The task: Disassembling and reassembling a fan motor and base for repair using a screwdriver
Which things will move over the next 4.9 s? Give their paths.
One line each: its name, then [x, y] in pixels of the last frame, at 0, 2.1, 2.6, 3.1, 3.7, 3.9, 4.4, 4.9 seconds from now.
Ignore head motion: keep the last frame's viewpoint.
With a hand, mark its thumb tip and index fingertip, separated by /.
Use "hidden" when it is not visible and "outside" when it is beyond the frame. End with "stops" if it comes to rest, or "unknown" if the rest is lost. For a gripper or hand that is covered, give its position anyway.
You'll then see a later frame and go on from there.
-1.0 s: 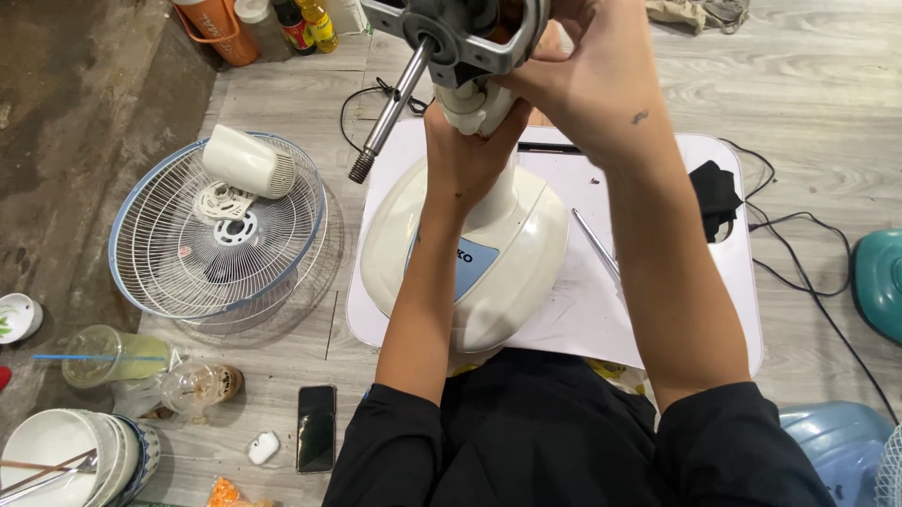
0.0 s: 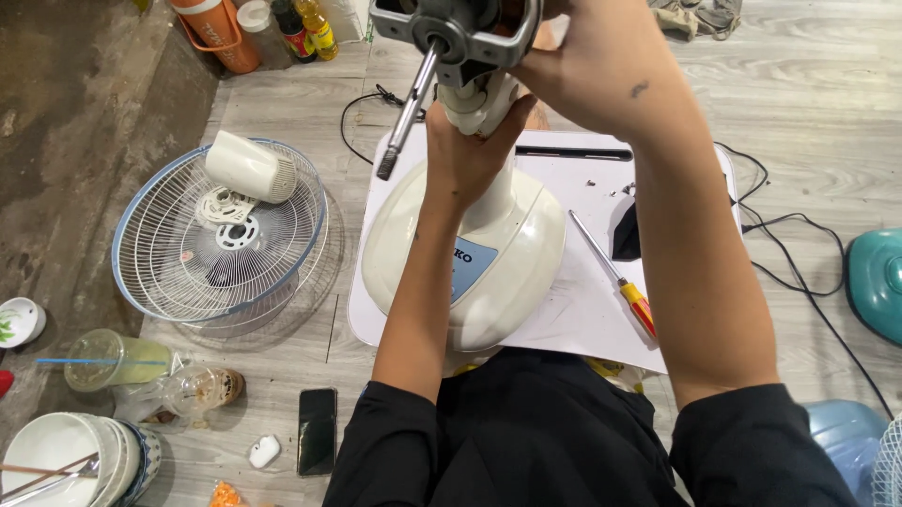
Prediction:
white Senko fan body with motor: [482, 190] [475, 184] [479, 191] [477, 193] [452, 196] [448, 194] [438, 194] [430, 189]
right hand: [498, 55]/[503, 9] [492, 251]/[505, 186] [494, 250]/[504, 188] [492, 252]/[504, 192] [476, 299]/[465, 241] [477, 338]/[465, 274] [479, 343]/[469, 274] [491, 316]/[498, 243]

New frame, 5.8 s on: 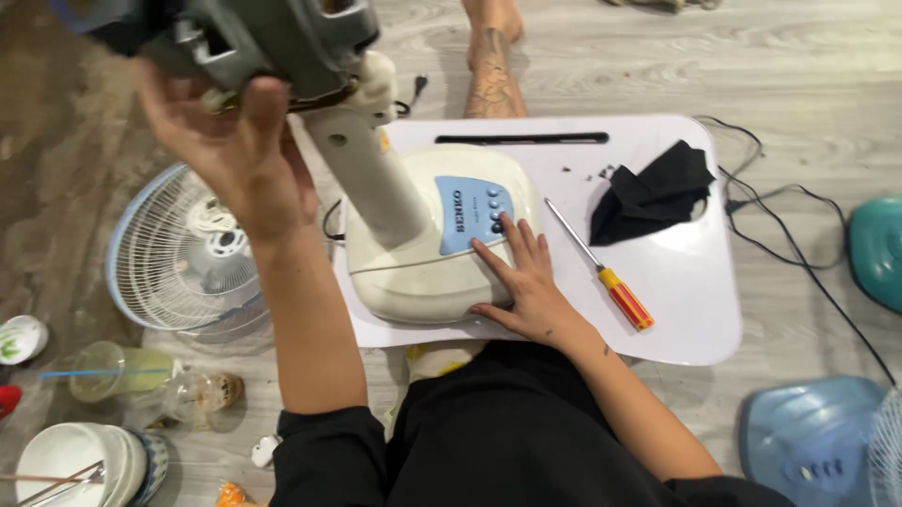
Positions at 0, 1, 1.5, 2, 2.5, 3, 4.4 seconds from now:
white Senko fan body with motor: [388, 197] [409, 199] [434, 197] [383, 180] stops
black cloth: [653, 193] [676, 202] [691, 187] [657, 180] stops
round white slotted motor front cover: [211, 215] [211, 215] [211, 215] [211, 215] [211, 215] [219, 240] [416, 247]
left hand: [262, 97]/[157, 29] [394, 117]/[325, 65] [474, 132]/[421, 58] [337, 155]/[324, 129] [279, 251]/[263, 233] [272, 265]/[261, 256] [424, 298]/[424, 296]
right hand: [471, 310]/[471, 243] [695, 232]/[694, 212] [716, 219]/[711, 189] [691, 224]/[712, 173] [680, 221]/[700, 180] [676, 210]/[695, 179] [612, 242]/[593, 170]

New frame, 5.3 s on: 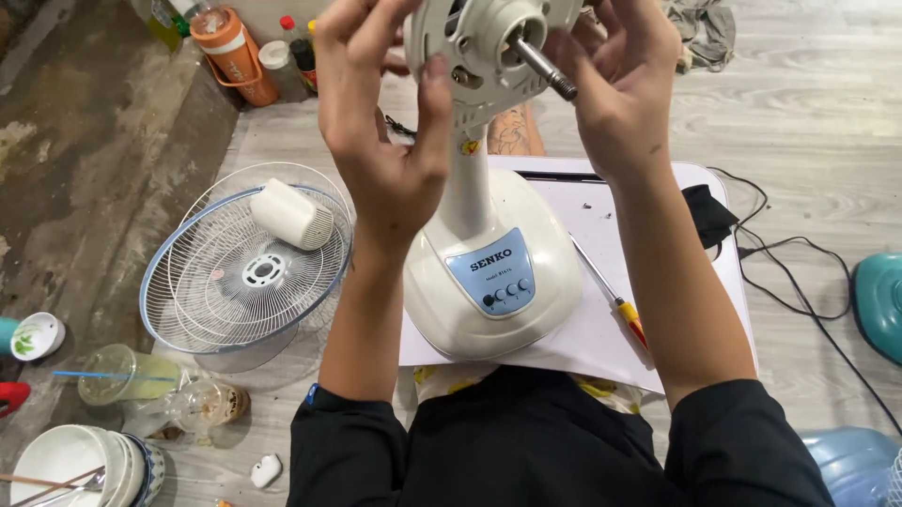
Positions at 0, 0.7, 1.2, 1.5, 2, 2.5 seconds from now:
white Senko fan body with motor: [468, 204] [468, 204] [468, 204] [470, 185] stops
round white slotted motor front cover: [486, 42] [471, 43] [467, 62] stops
left hand: [443, 64]/outside [421, 50]/outside [425, 161]/[407, 127] [515, 177]/[421, 125] [494, 163]/[448, 108] [504, 176]/[440, 116]
right hand: [550, 45]/outside [530, 31]/outside [659, 147]/[652, 135] [643, 200]/[622, 188] [631, 206]/[620, 194] [629, 201]/[628, 194]

